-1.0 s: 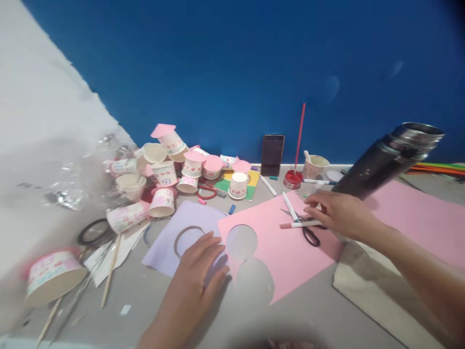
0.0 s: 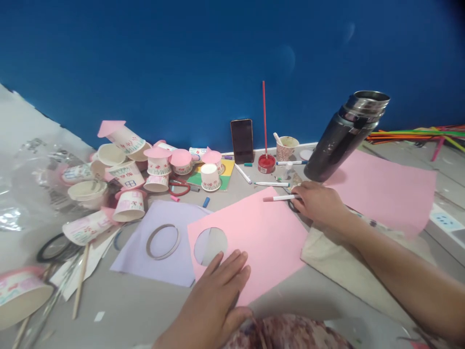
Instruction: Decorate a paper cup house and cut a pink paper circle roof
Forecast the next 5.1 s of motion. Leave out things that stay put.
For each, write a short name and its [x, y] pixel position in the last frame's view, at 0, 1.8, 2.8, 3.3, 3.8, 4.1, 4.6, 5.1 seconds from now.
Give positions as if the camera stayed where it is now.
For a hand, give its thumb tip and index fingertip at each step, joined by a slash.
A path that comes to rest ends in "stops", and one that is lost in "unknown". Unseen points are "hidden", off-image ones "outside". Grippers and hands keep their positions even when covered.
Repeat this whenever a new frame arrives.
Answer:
pink paper sheet with circular cutouts: [251, 242] [266, 259] [257, 260] [263, 256] stops
metal bangle ring: [163, 241] [163, 241] [163, 241] [164, 242] [238, 240] [256, 232] [249, 227] [249, 227]
white marker with pink tip: [286, 198] [279, 198] [287, 192] [285, 194] [283, 197] [284, 195] [277, 195] [274, 195]
left hand: [248, 312]/[252, 272] [273, 303]/[273, 255] [262, 293]/[272, 254] [166, 251]/[168, 249] [230, 257]/[238, 258] [248, 249]/[252, 252] [257, 254]/[258, 249] [258, 262]/[259, 245]

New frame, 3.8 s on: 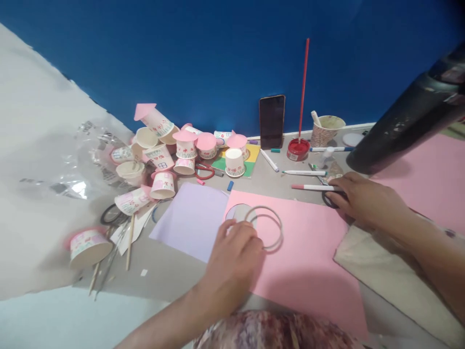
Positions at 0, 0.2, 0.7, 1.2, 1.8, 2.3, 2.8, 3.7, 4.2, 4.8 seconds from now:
metal bangle ring: [262, 229] [282, 223] [275, 217] [276, 218] [276, 216] [274, 215] stops
white marker with pink tip: [320, 188] [320, 187] [322, 189] [324, 189] [326, 189] [324, 189] [324, 189] [324, 188] [321, 188] [305, 213]
dusty pink marker cap: [297, 186] [297, 186] [300, 188] [302, 188] [305, 189] [303, 188] [303, 188] [303, 188] [299, 187] [283, 221]
left hand: [254, 244]/[262, 247] [272, 239]/[277, 243] [282, 246]/[283, 240] [283, 254]/[285, 237] [285, 255]/[284, 233] [282, 252]/[284, 233] [284, 251]/[284, 230] [282, 250]/[283, 229] [279, 246]/[284, 230] [276, 240]/[272, 213]

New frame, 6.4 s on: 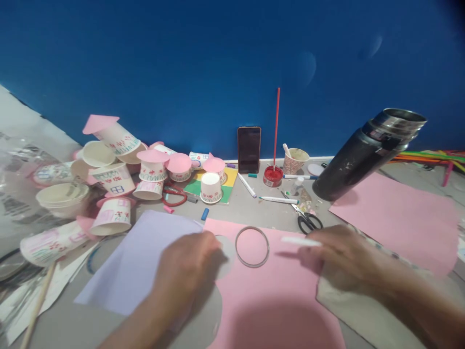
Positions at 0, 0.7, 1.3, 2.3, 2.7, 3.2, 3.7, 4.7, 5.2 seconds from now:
white marker with pink tip: [304, 242] [282, 200] [290, 208] [301, 221] [301, 212] [293, 208] [288, 218] [292, 203] [295, 210]
dusty pink marker cap: [216, 238] [200, 225] [173, 224] [172, 219] [171, 221] stops
white marker with green tip: [278, 200] [278, 200] [276, 205] [291, 228] [286, 220] [266, 225] [268, 233] [280, 201] [278, 203]
blue marker cap: [205, 214] [205, 214] [205, 214] [205, 214] [206, 213] [228, 223] [243, 235] [261, 193] [262, 195]
left hand: [217, 244]/[215, 260] [194, 230]/[198, 223] [168, 233]/[167, 231] [173, 220]/[178, 220] [202, 217]/[202, 219] [231, 227]/[231, 225] [241, 237]/[247, 238] [258, 277]/[266, 268] [259, 276]/[261, 271]
right hand: [307, 247]/[317, 266] [291, 202]/[290, 199] [295, 209]/[296, 209] [292, 232]/[303, 243] [290, 224]/[295, 234] [286, 221]/[287, 228] [283, 230]/[279, 233] [295, 206]/[287, 200] [292, 212]/[285, 209]

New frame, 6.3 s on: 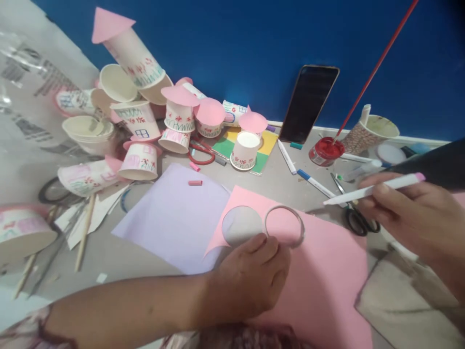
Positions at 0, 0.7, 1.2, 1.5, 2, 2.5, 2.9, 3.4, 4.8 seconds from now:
white marker with pink tip: [334, 202] [262, 198] [274, 185] [304, 184] [344, 236] [338, 278] [312, 290] [332, 307] [248, 221]
left hand: [281, 273]/[288, 257] [275, 278]/[274, 268] [282, 276]/[283, 261] [285, 274]/[287, 256] [283, 273]/[285, 253] [271, 260]/[308, 243] [264, 261]/[309, 236] [267, 262]/[299, 239] [277, 285]/[277, 245]

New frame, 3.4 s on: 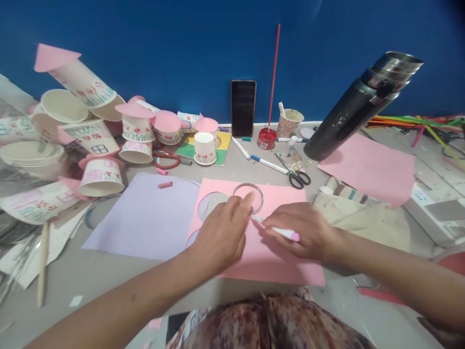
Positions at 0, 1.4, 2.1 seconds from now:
white marker with pink tip: [280, 231] [217, 201] [282, 165]
left hand: [238, 226]/[254, 198] [253, 246]/[247, 217] [244, 226]/[244, 220]
right hand: [267, 229]/[263, 230] [219, 208]/[226, 208] [274, 164]/[280, 172]

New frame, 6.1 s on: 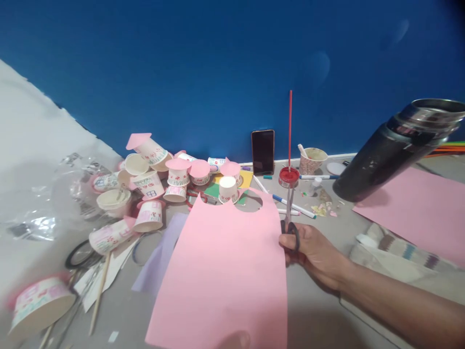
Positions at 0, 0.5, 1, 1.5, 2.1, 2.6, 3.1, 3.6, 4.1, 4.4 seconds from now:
pink paper sheet with circular cutouts: hidden [242, 281] [246, 292] [236, 277] [241, 277] [240, 279] [241, 278] [239, 279] stops
black-handled scissors: [288, 221] [291, 231] [292, 232] [298, 243] [293, 247] stops
right hand: [278, 240]/[282, 247] [276, 257]/[286, 250] [285, 249]/[290, 244] [306, 254]/[308, 269] [295, 260]/[305, 274] [293, 261]/[303, 274] [293, 263]/[303, 274] [292, 261]/[304, 275] [291, 261]/[306, 274] [290, 265]/[311, 271]

